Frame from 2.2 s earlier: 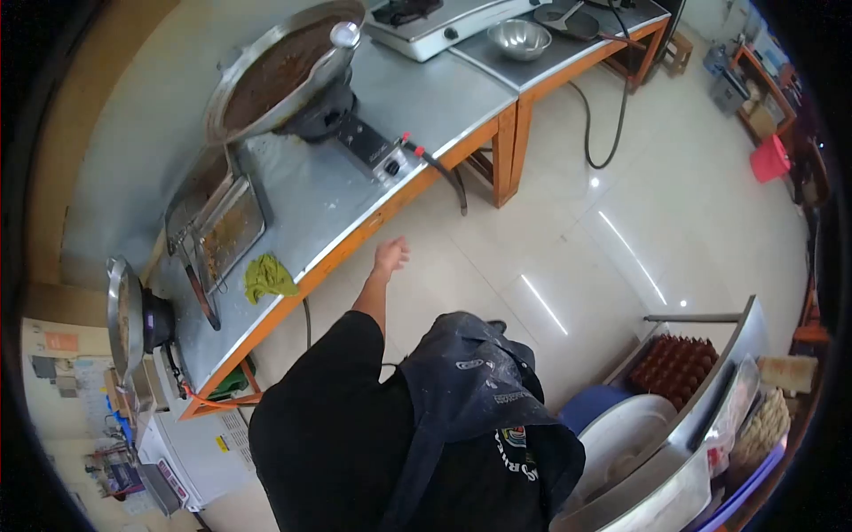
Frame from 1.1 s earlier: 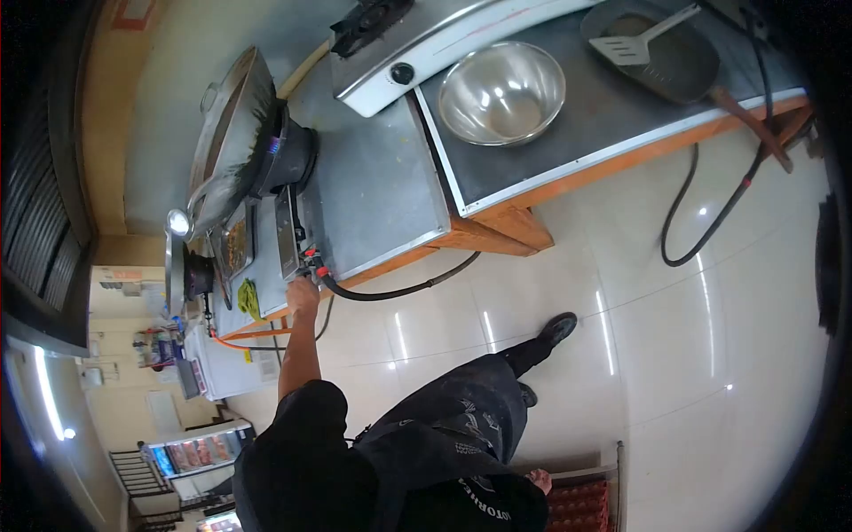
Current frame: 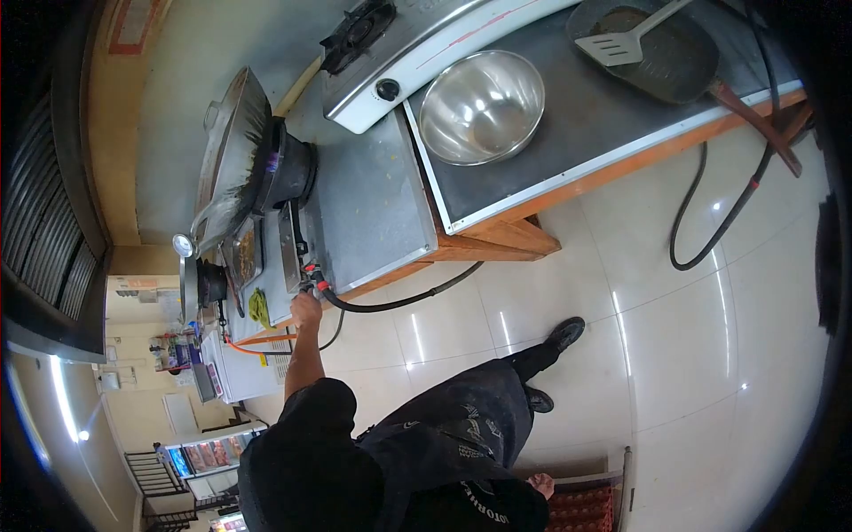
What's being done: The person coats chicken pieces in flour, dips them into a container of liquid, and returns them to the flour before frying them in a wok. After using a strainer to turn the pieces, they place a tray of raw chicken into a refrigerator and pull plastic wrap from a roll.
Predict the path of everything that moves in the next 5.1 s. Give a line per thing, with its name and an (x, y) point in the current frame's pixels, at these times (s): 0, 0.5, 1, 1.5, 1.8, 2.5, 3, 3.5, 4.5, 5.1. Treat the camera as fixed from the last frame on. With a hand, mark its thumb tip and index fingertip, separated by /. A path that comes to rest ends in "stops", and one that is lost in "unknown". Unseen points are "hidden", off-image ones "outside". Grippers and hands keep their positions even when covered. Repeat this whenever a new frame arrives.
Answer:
plastic-covered tray of raw chicken: outside outside outside outside outside outside outside (356, 513) (265, 481) (265, 517)
left hand: (311, 289)/(308, 300) (311, 292)/(306, 300) (310, 292)/(305, 297) (520, 321)/(534, 308) (555, 415)/(580, 416) outside outside (381, 514)/(381, 517) (271, 489)/(274, 486) (265, 514)/(269, 516)
right hand: (544, 474)/(542, 473) (545, 471)/(544, 470) (544, 471)/(544, 470) (552, 485)/(550, 482) (496, 513)/(491, 508) (413, 509)/(412, 502) (358, 419)/(359, 413) (322, 455)/(324, 453) (266, 465)/(267, 463) (250, 501)/(251, 499)

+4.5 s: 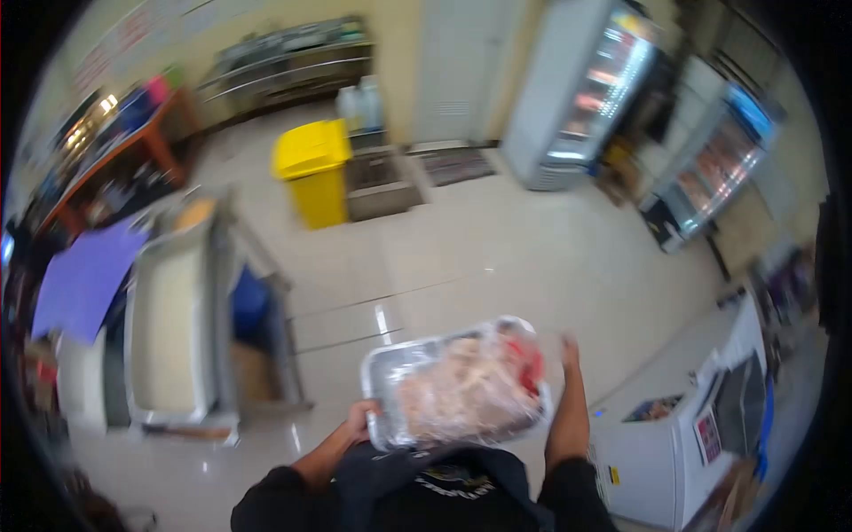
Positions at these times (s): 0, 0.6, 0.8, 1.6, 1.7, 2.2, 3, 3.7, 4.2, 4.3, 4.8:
plastic-covered tray of raw chicken: (455, 387) (536, 143) (545, 123) (576, 93) (592, 83) (631, 35) hidden hidden hidden hidden hidden
glass refrigerator door: (602, 90) (602, 90) (602, 90) (642, 98) (653, 109) (668, 117) (653, 102) (23, 307) stops
left hand: (379, 409)/(398, 403) (529, 162)/(527, 156) (544, 141)/(537, 137) (575, 98)/(569, 100) (590, 85)/(584, 86) (640, 42)/(639, 40) (642, 69)/(639, 65) (586, 157)/(578, 164) (536, 345)/(537, 358) (567, 343)/(576, 347) (369, 475)/(370, 478)
right hand: (554, 343)/(556, 342) (617, 139)/(618, 142) (614, 91)/(617, 94) (645, 90)/(640, 91) (657, 100)/(653, 100) (694, 140)/(689, 132) (657, 109)/(651, 107) (572, 161)/(569, 166) (473, 218)/(473, 217) (428, 255)/(421, 254) (259, 346)/(254, 345)

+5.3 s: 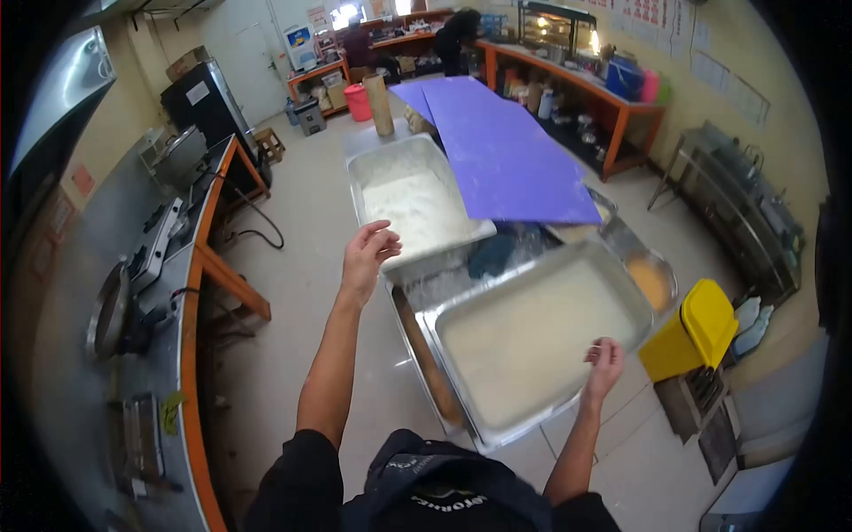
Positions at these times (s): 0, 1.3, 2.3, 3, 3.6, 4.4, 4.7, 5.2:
purple plastic sheet: (513, 157) (512, 138) (420, 354) hidden hidden hidden hidden hidden
purple plastic sheet: (413, 97) (437, 92) (576, 383) (518, 362) (466, 281) stops
large steel pan of flour: (413, 199) (413, 199) (413, 199) (413, 199) (391, 193) (320, 208) (349, 211) (355, 193)
left hand: (381, 228)/(388, 223) (411, 87)/(413, 87) (574, 226)/(575, 241) (466, 125)/(476, 138) (364, 156)/(359, 161) (308, 194)/(302, 202) (348, 188)/(349, 198) (352, 176)/(359, 193)
right hand: (606, 340)/(600, 340) (471, 300)/(496, 279) (381, 473)/(400, 470) (379, 412)/(384, 412) (400, 252)/(402, 274) (333, 283)/(334, 293) (369, 287)/(373, 289) (369, 249)/(371, 256)

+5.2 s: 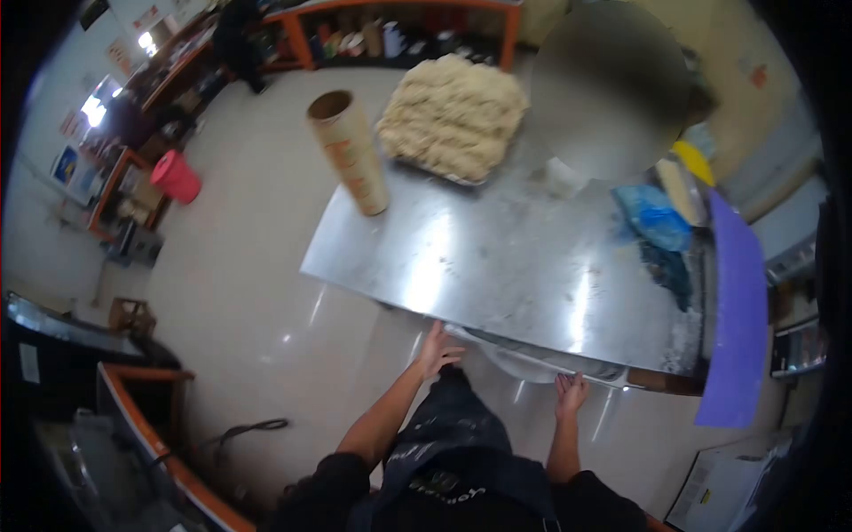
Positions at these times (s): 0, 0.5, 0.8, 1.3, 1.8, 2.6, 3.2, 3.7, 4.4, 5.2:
large steel pan of flour: (532, 355) (312, 237) hidden hidden hidden hidden hidden hidden hidden hidden
roll of plastic wrap: (350, 153) (350, 153) (374, 181) (403, 254) (387, 222) (355, 176) (347, 190) (333, 170) (355, 104) (366, 126)
left hand: (436, 326)/(453, 333) (287, 415)/(285, 408) (238, 343)/(244, 353) (320, 173)/(321, 173) (354, 157)/(358, 153) (334, 114)/(342, 112) (330, 117)/(333, 118) (324, 87)/(325, 94) (360, 38)/(363, 38) (341, 52)/(350, 49)
right hand: (572, 378)/(569, 378) (308, 137)/(307, 111) (332, 170)/(336, 154) (353, 289)/(359, 287) (363, 246)/(382, 237) (341, 139)/(348, 139) (340, 160)/(343, 174) (323, 147)/(328, 159) (320, 55)/(320, 57) (343, 165)/(340, 176)

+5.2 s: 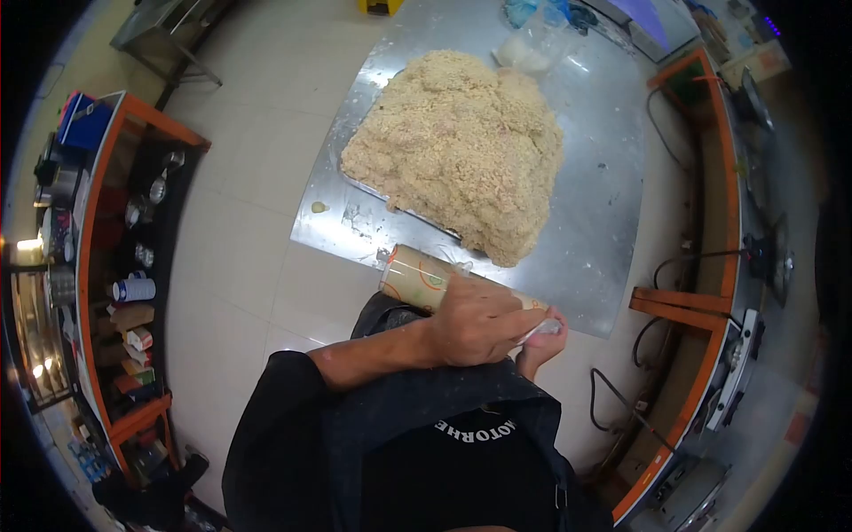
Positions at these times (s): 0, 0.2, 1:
roll of plastic wrap: (459, 295) (537, 315) (607, 292)
left hand: (532, 335)/(532, 315) (447, 318)/(453, 293) (460, 303)/(467, 294)
right hand: (554, 310)/(555, 313) (636, 312)/(651, 312) (644, 272)/(631, 258)

